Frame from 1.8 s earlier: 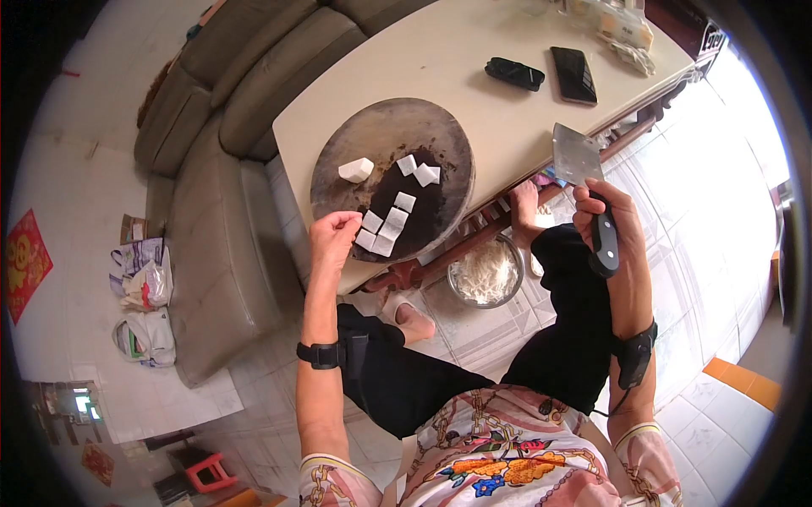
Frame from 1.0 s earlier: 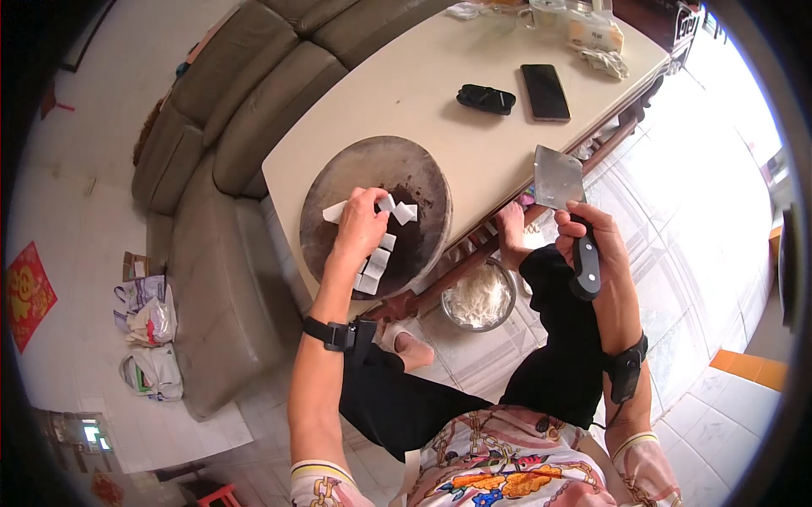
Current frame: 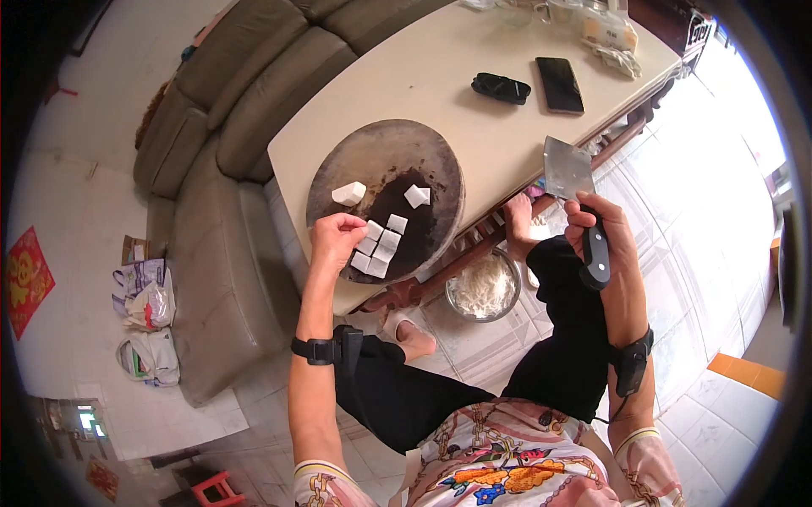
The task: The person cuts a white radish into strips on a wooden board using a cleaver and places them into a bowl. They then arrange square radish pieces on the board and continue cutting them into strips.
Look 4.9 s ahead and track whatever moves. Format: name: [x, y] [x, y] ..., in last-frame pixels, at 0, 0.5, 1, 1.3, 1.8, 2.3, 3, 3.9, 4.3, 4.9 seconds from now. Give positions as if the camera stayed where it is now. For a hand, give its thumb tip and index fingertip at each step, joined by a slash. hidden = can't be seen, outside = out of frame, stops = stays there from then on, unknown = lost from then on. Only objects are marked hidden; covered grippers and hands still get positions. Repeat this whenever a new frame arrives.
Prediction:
steel cleaver with black handle: [576, 194] [578, 194] [580, 194] [577, 193] [576, 192] [581, 193] [585, 194] [588, 191] [593, 194] [582, 234]
square white radish slice: [415, 196] [415, 196] [398, 191] [374, 214] [380, 216] hidden hidden [380, 218] stops
square white radish slice: [424, 195] [424, 195] [424, 195] [424, 195] [424, 195] [424, 195] [414, 199] [406, 214] stops
left hand: [365, 230]/[364, 225] [413, 202]/[404, 184] [392, 191]/[387, 185] [367, 205]/[366, 201] [376, 209]/[375, 204] [407, 200]/[400, 186] [417, 202]/[411, 190] [325, 297]/[318, 287] [313, 335]/[324, 309] [310, 341]/[318, 314]
right hand: [580, 189]/[579, 197] [584, 189]/[584, 197] [587, 192]/[586, 198] [584, 190]/[583, 196] [582, 190]/[581, 196] [585, 191]/[584, 199] [591, 191]/[588, 199] [591, 189]/[590, 194] [595, 194]/[594, 203] [592, 247]/[597, 274]

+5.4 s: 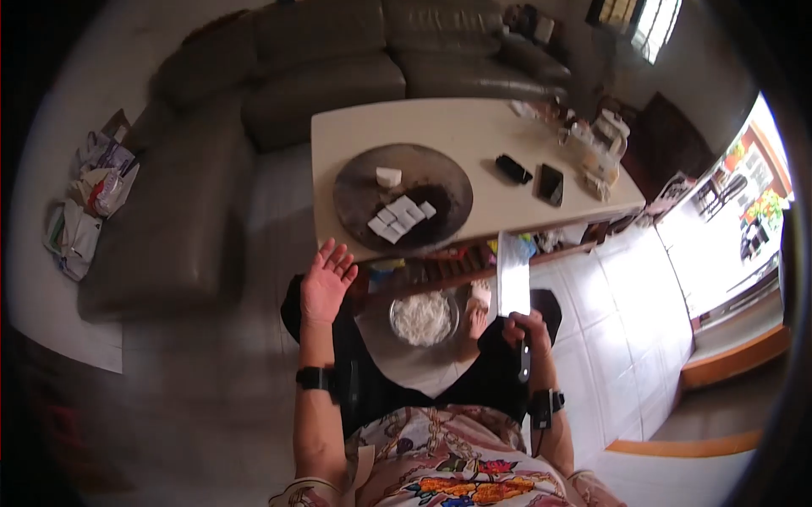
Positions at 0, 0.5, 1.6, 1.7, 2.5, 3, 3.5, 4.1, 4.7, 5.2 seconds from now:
steel cleaver with black handle: [515, 298] [535, 300] [540, 300] [540, 298] [543, 305] [540, 299] [508, 262] [496, 240] [484, 247] [485, 249]
left hand: [315, 257]/[331, 241] [327, 245]/[347, 232] [332, 184]/[331, 192] [335, 181]/[335, 187] [372, 191]/[364, 189] [389, 218]/[382, 199] [387, 222]/[385, 206] [383, 221]/[384, 208] [379, 220]/[384, 207] [395, 216]/[397, 202]
right hand: [520, 311]/[515, 326] [536, 319]/[530, 324] [550, 320]/[542, 322] [548, 319]/[541, 321] [544, 320]/[538, 324] [538, 312]/[533, 317] [504, 273]/[498, 279] [493, 249]/[489, 249] [482, 253]/[479, 256] [484, 256]/[481, 259]

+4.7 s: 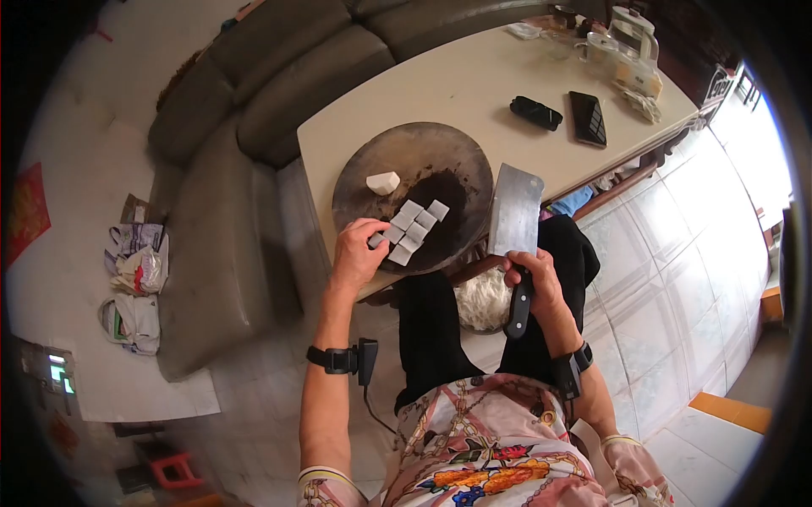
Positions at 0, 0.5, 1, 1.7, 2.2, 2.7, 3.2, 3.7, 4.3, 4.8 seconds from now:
steel cleaver with black handle: [518, 238] [519, 241] [520, 242] [530, 236] [492, 206] [478, 191] stops
left hand: [384, 241]/[386, 224] [400, 231]/[397, 214] [410, 217]/[407, 202] [386, 195]/[382, 193] [379, 193]/[376, 194] [380, 194]/[377, 194] stops
right hand: [514, 252]/[511, 257] [517, 256]/[514, 261] [516, 257]/[513, 263] [530, 251]/[525, 257] [493, 208]/[500, 206] [496, 188]/[500, 195] [510, 375]/[506, 370] [498, 419]/[496, 419] [501, 410]/[499, 409] [505, 407]/[505, 404]

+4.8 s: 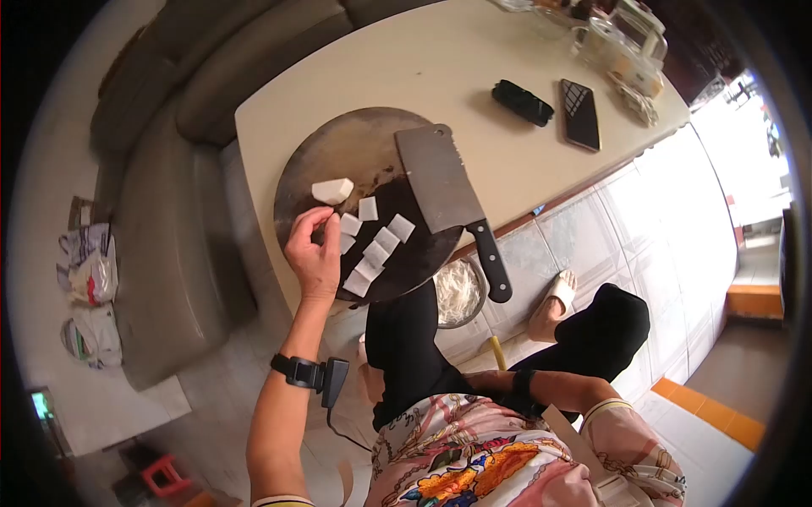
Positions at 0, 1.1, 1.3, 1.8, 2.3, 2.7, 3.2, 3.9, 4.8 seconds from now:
steel cleaver with black handle: [452, 204] [452, 204] [452, 204] [449, 205] [449, 206] [475, 245] [448, 265] [431, 260] [438, 270]
left hand: [332, 215]/[327, 209] [327, 218]/[324, 213] [321, 219]/[320, 214] [308, 219]/[310, 212] [306, 218]/[307, 210] [371, 244]/[362, 228] [408, 247]/[407, 233] [402, 248]/[407, 232] [402, 250]/[405, 231]
right hand: [472, 405]/[472, 402] [483, 303]/[478, 303] [517, 250]/[503, 250] [486, 239]/[485, 247] [475, 243]/[470, 246] [497, 283]/[490, 286] [493, 326]/[487, 293] [473, 315]/[471, 295] [481, 329]/[475, 298]

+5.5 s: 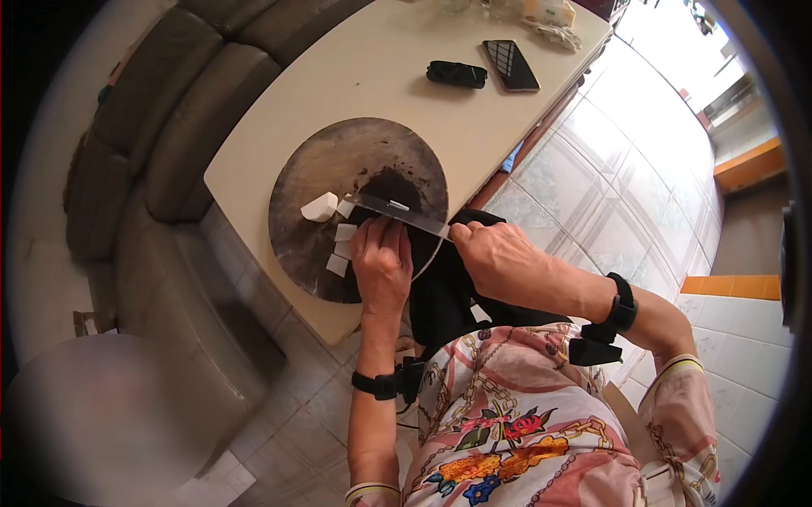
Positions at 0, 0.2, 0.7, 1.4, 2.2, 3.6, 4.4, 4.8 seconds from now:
steel cleaver with black handle: [424, 224] [429, 235] [419, 230] [427, 239] [425, 241] [414, 236] [416, 227] [415, 235]
right hand: [475, 260]/[467, 241] [487, 269]/[476, 253] [473, 263]/[464, 246] [479, 276]/[474, 258] [482, 279]/[471, 260] [465, 270]/[461, 255] [466, 257]/[466, 250] [468, 263]/[466, 254]

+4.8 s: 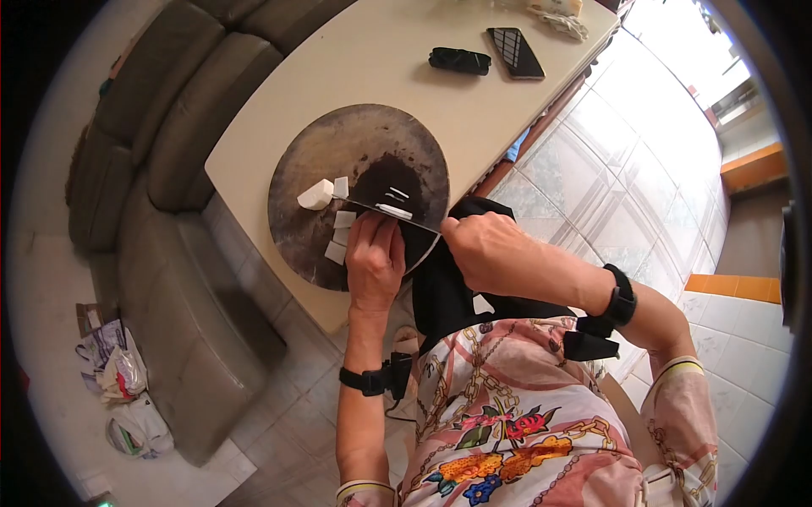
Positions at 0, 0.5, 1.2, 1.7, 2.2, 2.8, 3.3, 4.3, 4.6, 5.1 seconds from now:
steel cleaver with black handle: [414, 223] [429, 220] [418, 222] [419, 237] [408, 225] [402, 233] [420, 239] [410, 242] [412, 224] [418, 243]
right hand: [468, 253]/[466, 243] [472, 251]/[478, 241] [465, 251]/[467, 243] [480, 274]/[471, 259] [456, 261]/[452, 248] [458, 269]/[451, 254] [478, 278]/[470, 262] [464, 279]/[457, 265] [461, 260]/[455, 246] [482, 282]/[470, 263]

